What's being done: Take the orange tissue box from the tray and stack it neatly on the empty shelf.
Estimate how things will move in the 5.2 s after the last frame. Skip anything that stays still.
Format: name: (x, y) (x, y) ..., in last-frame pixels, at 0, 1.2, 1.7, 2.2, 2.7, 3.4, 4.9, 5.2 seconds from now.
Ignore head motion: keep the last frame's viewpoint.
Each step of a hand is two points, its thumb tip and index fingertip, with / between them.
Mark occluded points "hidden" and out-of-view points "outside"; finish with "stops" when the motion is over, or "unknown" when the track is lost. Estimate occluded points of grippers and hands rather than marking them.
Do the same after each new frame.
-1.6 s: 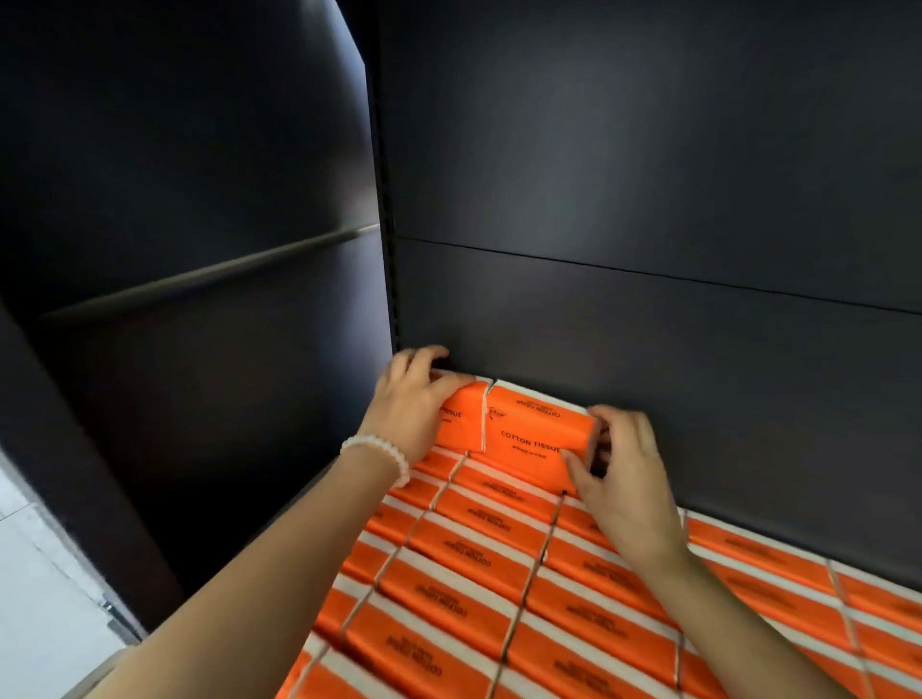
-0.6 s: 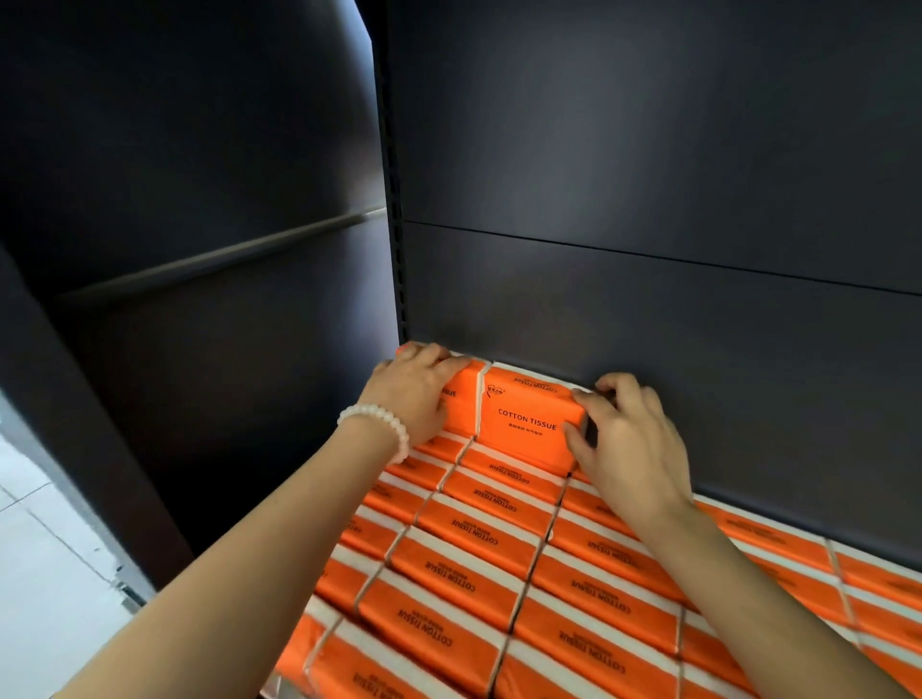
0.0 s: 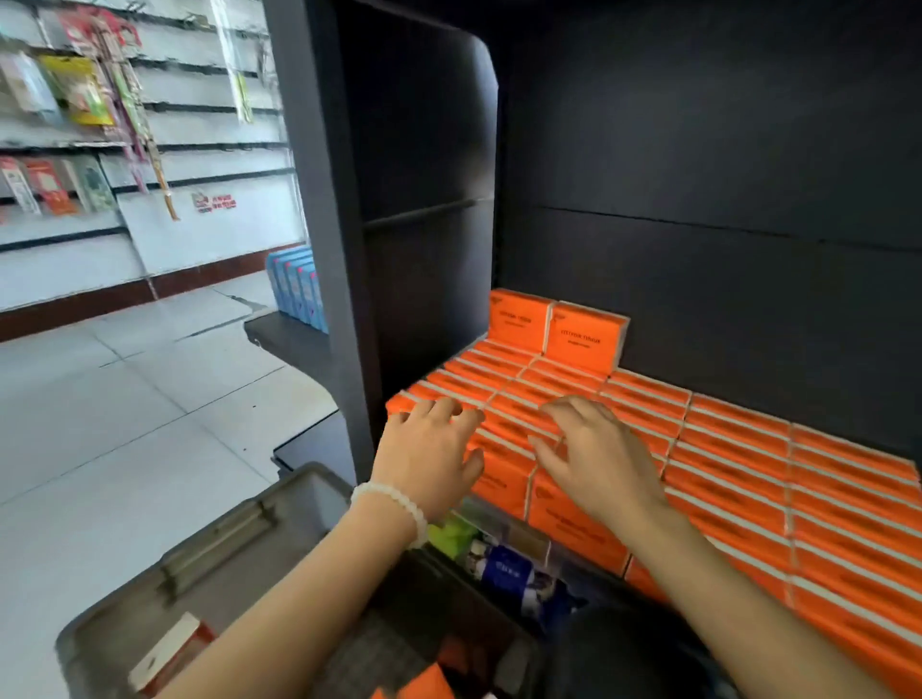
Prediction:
orange tissue pack: hidden outside outside outside (304, 680) (580, 419) (625, 456) (618, 458)
orange tissue pack: hidden outside outside outside outside (687, 412) (770, 451) (769, 450)
left hand: (481, 443)/(484, 405) outside outside outside (304, 658)/(295, 637) (573, 378)/(560, 348) (632, 445)/(612, 404) (625, 460)/(594, 403)
right hand: (532, 442)/(540, 413) outside outside outside (340, 663)/(368, 676) (707, 369)/(732, 391) (789, 460)/(798, 414) (787, 452)/(797, 412)

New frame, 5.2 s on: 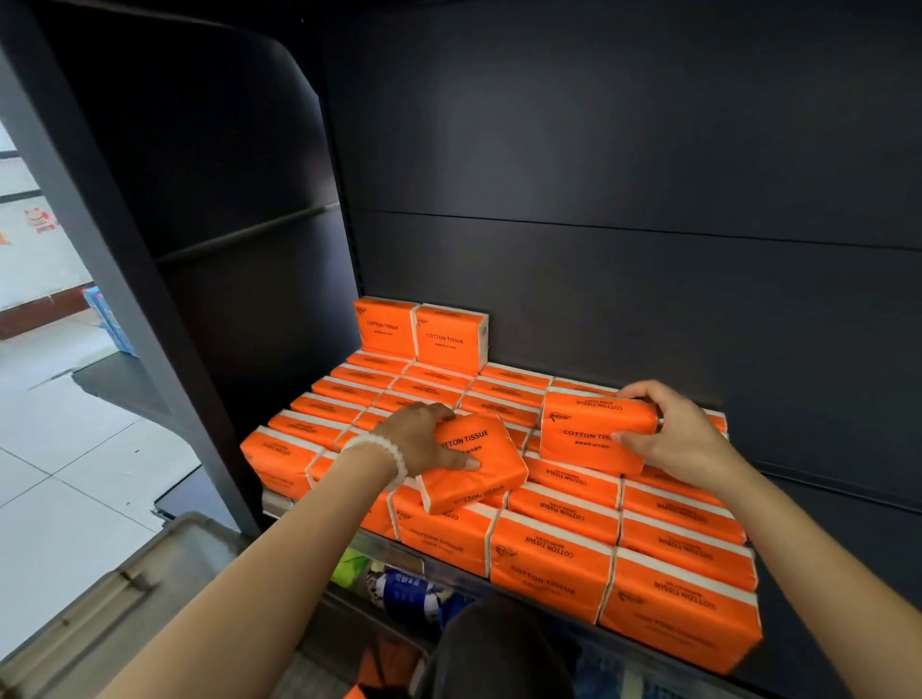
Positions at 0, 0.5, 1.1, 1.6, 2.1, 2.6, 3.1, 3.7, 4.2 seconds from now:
orange tissue pack: (471, 461) (475, 426) (526, 348) (522, 355) (518, 344) stops
orange tissue pack: (596, 431) (605, 427) (615, 359) (594, 366) stops
left hand: (476, 462)/(453, 407) (472, 425)/(484, 375) (520, 343)/(534, 306) (518, 345)/(534, 314) (515, 374)/(513, 341) (261, 617)/(259, 584) outside outside outside
right hand: (611, 430)/(616, 393) (617, 428)/(619, 386) (630, 361)/(637, 328) (613, 372)/(621, 342) (576, 372)/(586, 349) (341, 556)/(361, 531) outside/(270, 673) outside/(293, 686) outside

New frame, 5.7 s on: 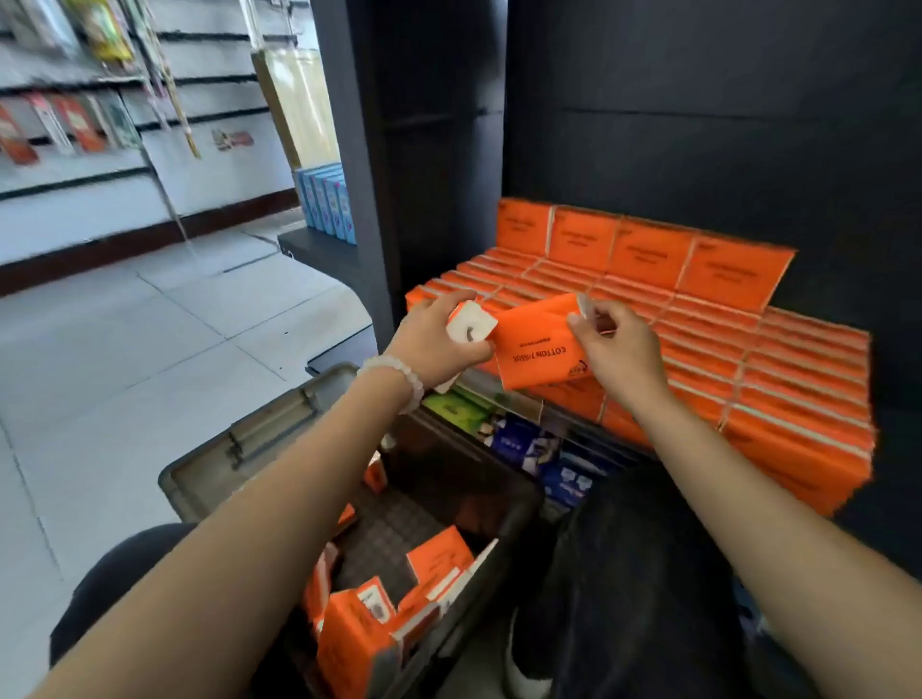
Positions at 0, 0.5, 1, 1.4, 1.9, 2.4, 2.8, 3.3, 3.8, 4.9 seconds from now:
orange tissue pack: (467, 334) (575, 241) (588, 272) (617, 210) (597, 274) (531, 226) (518, 241) (520, 209) (516, 196) (521, 237)
orange tissue pack: (540, 342) (644, 261) (659, 299) (731, 271) (677, 300) (607, 247) (588, 254) (589, 255) (588, 256) (567, 256)
left hand: (495, 346)/(476, 295) (587, 264)/(574, 220) (571, 289)/(570, 250) (611, 213)/(591, 170) (588, 276)/(594, 243) (518, 220)/(528, 190) (495, 246)/(515, 213) (521, 202)/(524, 175) (515, 198)/(505, 147) (515, 228)/(531, 206)
right hand: (572, 309)/(577, 302) (684, 241)/(686, 238) (669, 319)/(699, 289) (732, 229)/(773, 203) (693, 296)/(702, 258) (621, 244)/(627, 212) (599, 256)/(605, 225) (599, 250)/(609, 219) (599, 250)/(609, 217) (583, 248)/(593, 225)

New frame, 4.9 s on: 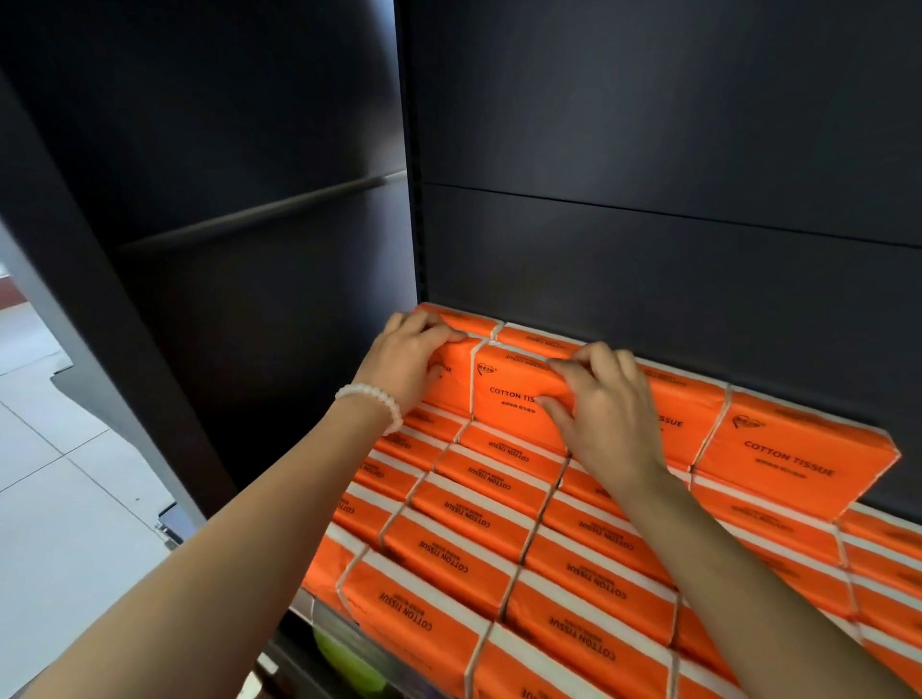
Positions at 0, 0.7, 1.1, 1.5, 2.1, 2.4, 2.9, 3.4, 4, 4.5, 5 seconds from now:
orange tissue pack: (448, 375) (430, 365) stops
orange tissue pack: outside outside outside outside outside outside outside outside (472, 517) (542, 518) (538, 509)
orange tissue pack: hidden hidden (234, 690) (234, 690) (234, 690) (220, 693) outside outside outside (836, 601) (832, 591)
left hand: (438, 362)/(461, 327) (353, 591)/(347, 528) outside outside outside outside outside outside (482, 677)/(443, 600) (621, 603)/(579, 508) (596, 546)/(512, 461)
right hand: (546, 403)/(558, 365) (433, 556)/(453, 494) outside outside outside outside/(233, 664) outside/(237, 693) outside (767, 658)/(749, 532) (764, 556)/(761, 462) (804, 571)/(796, 477)

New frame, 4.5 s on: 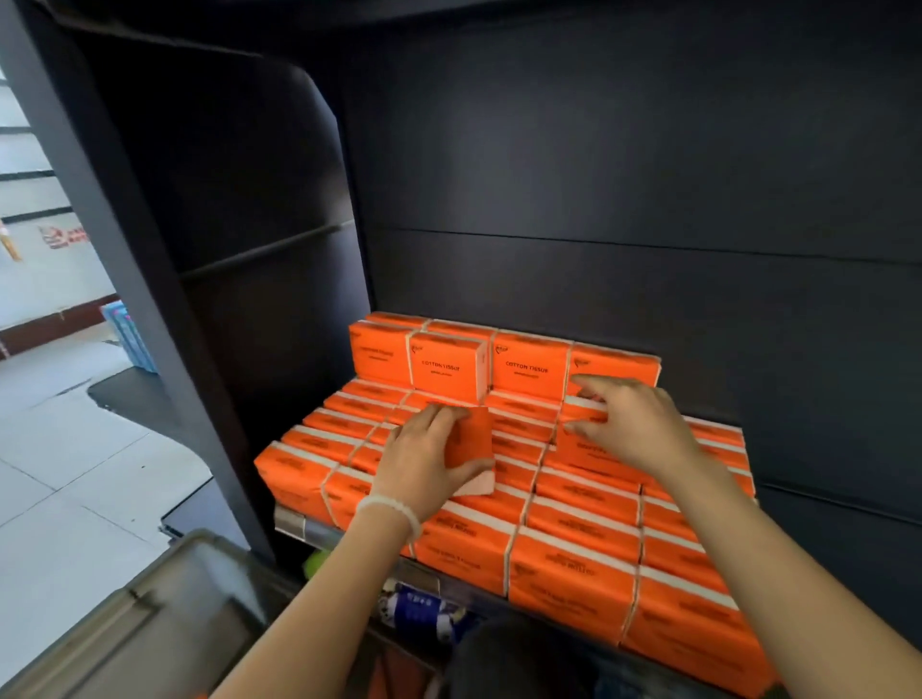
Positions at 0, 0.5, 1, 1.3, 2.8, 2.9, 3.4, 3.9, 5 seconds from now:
orange tissue pack: (464, 448) (467, 449) (501, 441) (503, 418) (518, 375) stops
orange tissue pack: (598, 437) (601, 435) (611, 434) (611, 409) (607, 386) stops
left hand: (490, 459)/(468, 415) (483, 440)/(433, 401) (513, 423)/(487, 381) (514, 392)/(514, 360) (389, 540)/(387, 511) (331, 592)/(328, 561) outside outside outside
right hand: (564, 421)/(568, 374) (591, 430)/(590, 382) (627, 435)/(630, 386) (626, 410)/(633, 367) (437, 543)/(442, 507) (396, 583)/(400, 538) outside/(258, 682) outside/(214, 679) outside

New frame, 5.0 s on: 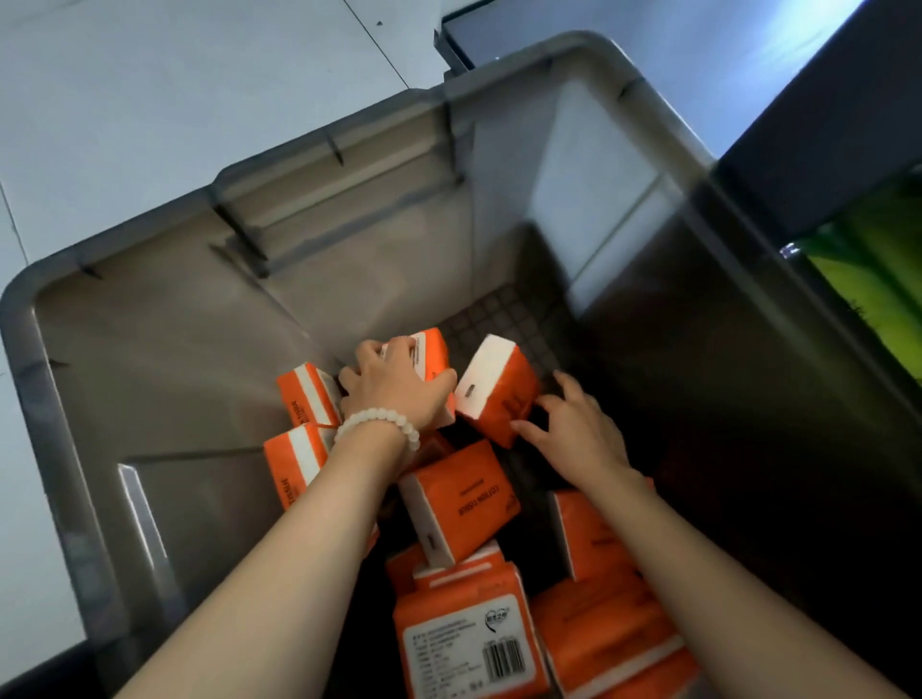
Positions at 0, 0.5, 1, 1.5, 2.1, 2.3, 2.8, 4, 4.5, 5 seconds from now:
orange tissue pack: (425, 372) (410, 386) (466, 379) hidden hidden hidden hidden hidden hidden hidden
orange tissue pack: (497, 389) (483, 395) (543, 436) hidden hidden hidden hidden hidden hidden hidden
left hand: (446, 366)/(408, 337) (429, 380)/(390, 348) (490, 371)/(446, 326) unknown
right hand: (512, 418)/(534, 392) (489, 430)/(503, 358) (535, 452)/(560, 413) unknown

